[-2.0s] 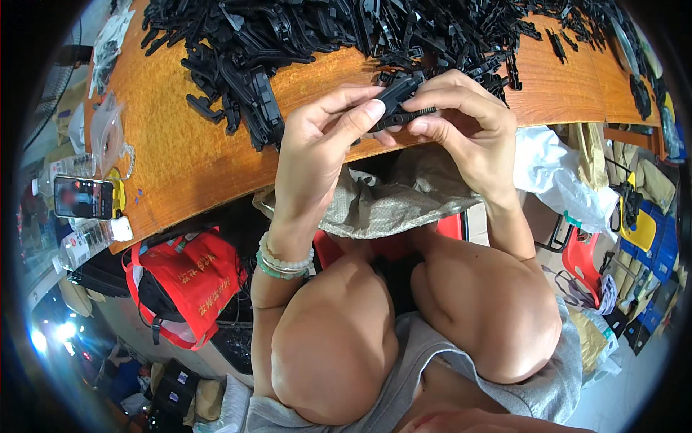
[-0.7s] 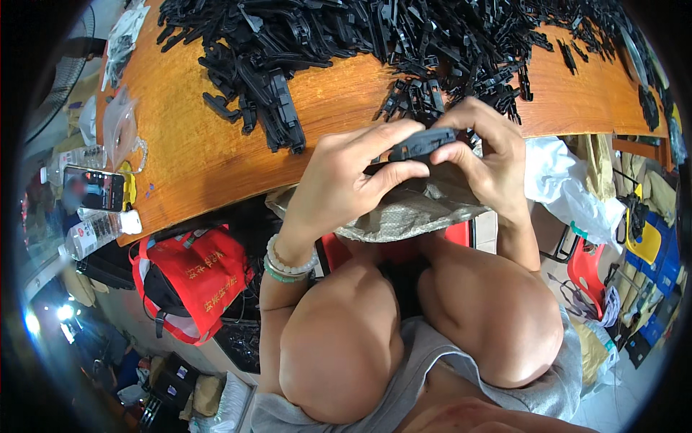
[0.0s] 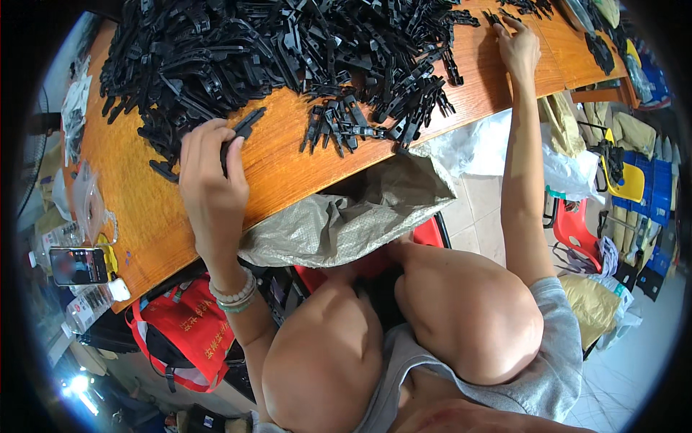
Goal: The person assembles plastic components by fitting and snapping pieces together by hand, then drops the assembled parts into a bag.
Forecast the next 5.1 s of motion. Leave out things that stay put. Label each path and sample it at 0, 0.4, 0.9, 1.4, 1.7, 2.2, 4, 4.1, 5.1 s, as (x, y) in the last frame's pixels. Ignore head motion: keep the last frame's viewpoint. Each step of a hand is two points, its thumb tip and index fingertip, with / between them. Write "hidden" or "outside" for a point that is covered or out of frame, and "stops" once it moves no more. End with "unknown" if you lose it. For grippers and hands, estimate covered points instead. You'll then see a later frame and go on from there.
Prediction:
black plastic housing: (240, 133) (259, 145) (260, 148) (274, 143) (281, 141) (314, 143) (322, 166) (326, 166) (332, 158)
black ribbed plastic lever: (494, 22) (487, 31) (487, 35) (499, 38) (478, 42) (279, 202) (316, 178) (316, 179) (305, 179)
left hand: (235, 140)/(229, 131) (251, 151)/(245, 144) (254, 157)/(249, 148) (262, 156)/(256, 148) (268, 155)/(263, 147) (293, 159)/(302, 146) (331, 178)/(319, 154) (332, 178)/(321, 153) (336, 175)/(324, 150)
right hand: (502, 21)/(507, 17) (494, 34)/(498, 34) (496, 38)/(500, 35) (492, 45)/(497, 45) (482, 44)/(475, 31) (339, 169)/(328, 159) (348, 163)/(339, 146) (349, 163)/(340, 146) (343, 163)/(330, 131)

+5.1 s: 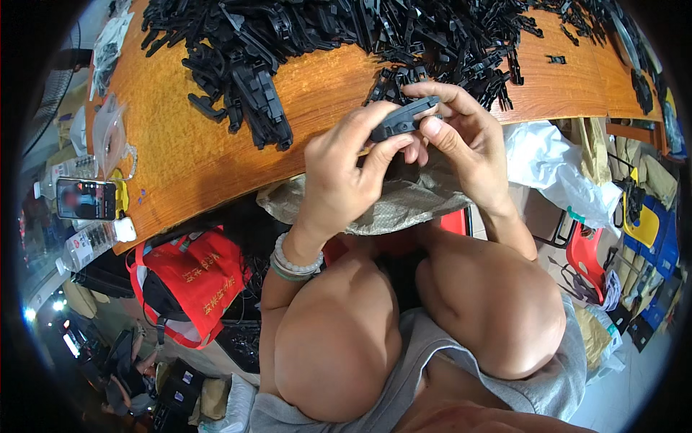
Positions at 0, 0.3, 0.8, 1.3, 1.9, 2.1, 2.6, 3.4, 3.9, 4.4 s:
black plastic housing: (403, 119) (428, 123) (410, 139) (415, 132) (416, 128) (415, 131) (424, 168) hidden hidden hidden
black ribbed plastic lever: (424, 115) (437, 124) hidden hidden hidden hidden hidden hidden hidden hidden
black plastic housing: hidden hidden hidden hidden hidden hidden hidden hidden (276, 64) (418, 115)
black ribbed plastic lever: (556, 60) (556, 60) (556, 60) (556, 60) (556, 60) (556, 60) (556, 60) (568, 64) (409, 122) (434, 136)
left hand: (404, 137)/(398, 109) (411, 145)/(410, 115) (420, 159)/(414, 122) (414, 150)/(416, 120) (417, 147)/(423, 122) (417, 150)/(418, 119) (309, 107)/(316, 86) (220, 89)/(228, 65) (283, 79)/(276, 72) (414, 116)/(426, 120)
right hand: (415, 126)/(405, 94) (418, 137)/(408, 95) (440, 124)/(417, 112) (441, 120)/(423, 117) (439, 116)/(426, 113) (438, 123)/(423, 113) (436, 180)/(440, 160) (568, 64)/(570, 57) (439, 125)/(438, 107) (465, 120)/(458, 109)

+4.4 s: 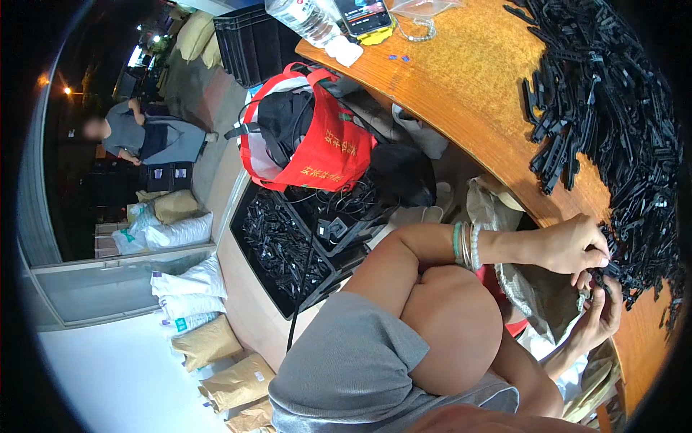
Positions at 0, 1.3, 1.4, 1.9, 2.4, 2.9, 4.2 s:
black plastic housing: (600, 263) (586, 249) (585, 255) hidden hidden hidden hidden
black ribbed plastic lever: (598, 280) (623, 267) (621, 276) hidden hidden hidden hidden
black plastic housing: hidden hidden hidden hidden (549, 153) (558, 149) (576, 267)
black ribbed plastic lever: hidden hidden hidden hidden (603, 251) (579, 256) (582, 284)
left hand: (601, 261)/(598, 269) (575, 258)/(588, 240) (575, 263)/(589, 245) (540, 149)/(545, 144) (548, 168)/(565, 163) (551, 164)/(569, 159) (564, 273)/(583, 257)
right hand: (598, 290)/(601, 281) (585, 260)/(598, 247) (585, 263)/(597, 253) (593, 267)/(604, 262) (598, 254)/(609, 248) (575, 267)/(584, 261) (574, 276)/(594, 263)

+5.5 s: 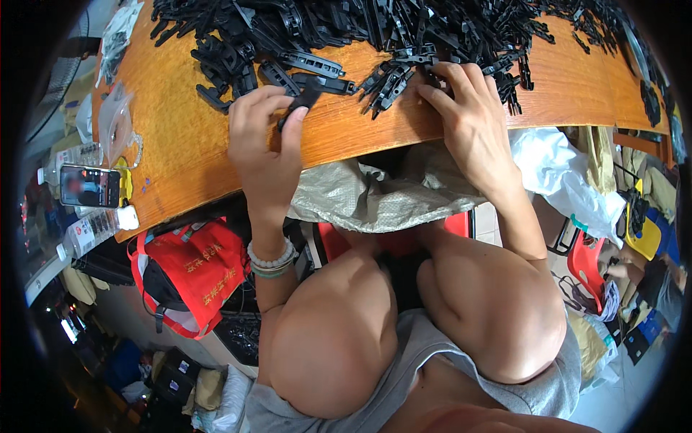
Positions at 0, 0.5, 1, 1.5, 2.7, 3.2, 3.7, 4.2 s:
black plastic housing: (301, 104) (351, 124) (412, 126) (413, 140) (400, 174) hidden hidden hidden
black ribbed plastic lever: (435, 79) (434, 113) (429, 143) (436, 144) (416, 168) hidden hidden hidden
black plastic housing: (327, 84) (327, 84) (327, 84) (327, 84) (327, 84) (340, 87) (333, 81) (401, 118)
black ribbed plastic lever: hidden hidden hidden hidden hidden (398, 99) (421, 108) (413, 137)
left hand: (291, 109)/(286, 99) (336, 113)/(342, 107) (400, 139)/(407, 122) (407, 161)/(408, 126) (376, 152)/(379, 130) (327, 96)/(330, 79) (332, 101)/(320, 86) (396, 134)/(391, 109)
right hand: (441, 109)/(430, 86) (428, 123)/(432, 88) (423, 147)/(426, 135) (418, 150)/(422, 118) (414, 172)/(414, 152) (414, 109)/(410, 95) (428, 116)/(427, 99) (419, 138)/(419, 126)

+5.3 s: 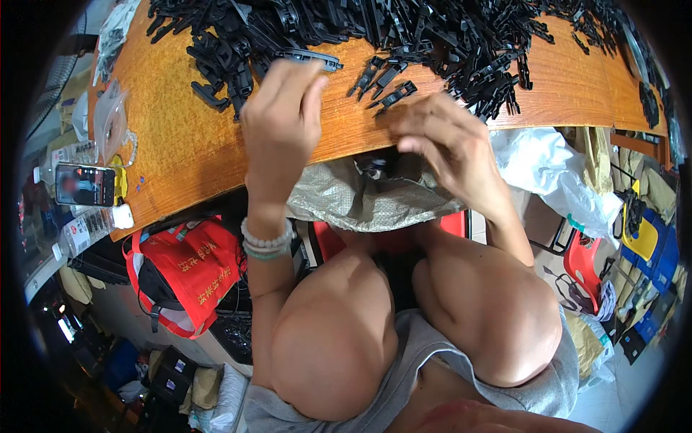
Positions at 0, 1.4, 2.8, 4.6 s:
black plastic housing: (310, 60) (396, 135) hidden hidden
black ribbed plastic lever: (395, 96) (424, 141) hidden hidden
black plastic housing: (263, 68) (263, 68) (334, 94) (396, 138)
black ribbed plastic lever: (387, 76) (387, 76) (411, 103) (420, 135)
left hand: (334, 95)/(333, 77) (399, 152)/(397, 117) (318, 98)/(322, 88) (390, 153)/(390, 123)
right hand: (401, 148)/(400, 128) (410, 142)/(413, 104) (401, 116)/(401, 89) (404, 146)/(409, 122)

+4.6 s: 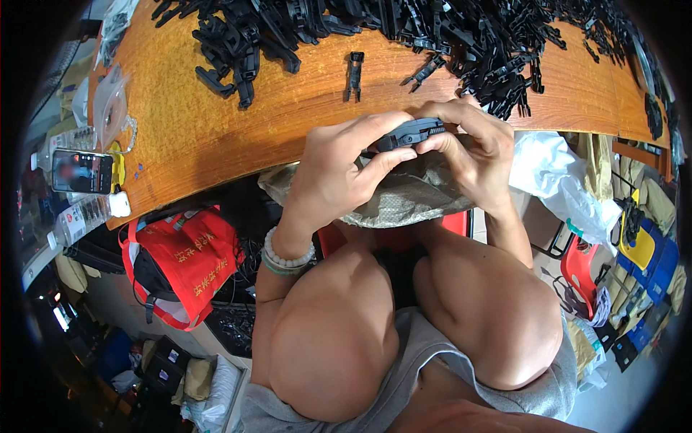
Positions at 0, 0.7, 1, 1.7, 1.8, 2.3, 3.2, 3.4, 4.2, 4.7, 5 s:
black plastic housing: (409, 133) (394, 144) hidden hidden hidden hidden hidden hidden hidden hidden hidden
black plastic housing: (282, 55) (282, 55) (289, 60) (372, 107) (389, 115) (388, 131) hidden hidden hidden hidden hidden
black ribbed plastic lever: (355, 75) (355, 75) (355, 75) (377, 144) (392, 138) (421, 143) hidden hidden hidden hidden hidden
black ribbed plastic lever: (425, 71) (425, 71) (425, 71) (425, 71) (425, 71) (425, 71) (425, 71) (433, 66) (378, 104) (382, 102) (419, 143)
black plastic housing: hidden hidden hidden hidden hidden hidden hidden hidden hidden (298, 2) (363, 98)
bunch of black plastic housings: hidden hidden hidden hidden hidden (225, 46) (233, 36) (253, 28) (305, 47) (315, 43) (315, 43)
left hand: (399, 149)/(402, 118) (389, 153)/(391, 125) (296, 62)/(287, 52) (355, 113)/(363, 99) (369, 119)/(380, 106) (395, 149)/(394, 113) (198, 2)/outside outside (304, 9)/outside (301, 34)/(281, 18) (360, 102)/(357, 84)
right hand: (415, 143)/(421, 118) (412, 148)/(413, 124) (375, 123)/(373, 97) (405, 140)/(394, 130) (411, 138)/(404, 129) (412, 140)/(416, 109) (430, 127)/(429, 112) (422, 101)/(425, 84) (394, 126)/(388, 100) (390, 122)/(394, 101) (433, 138)/(420, 128)

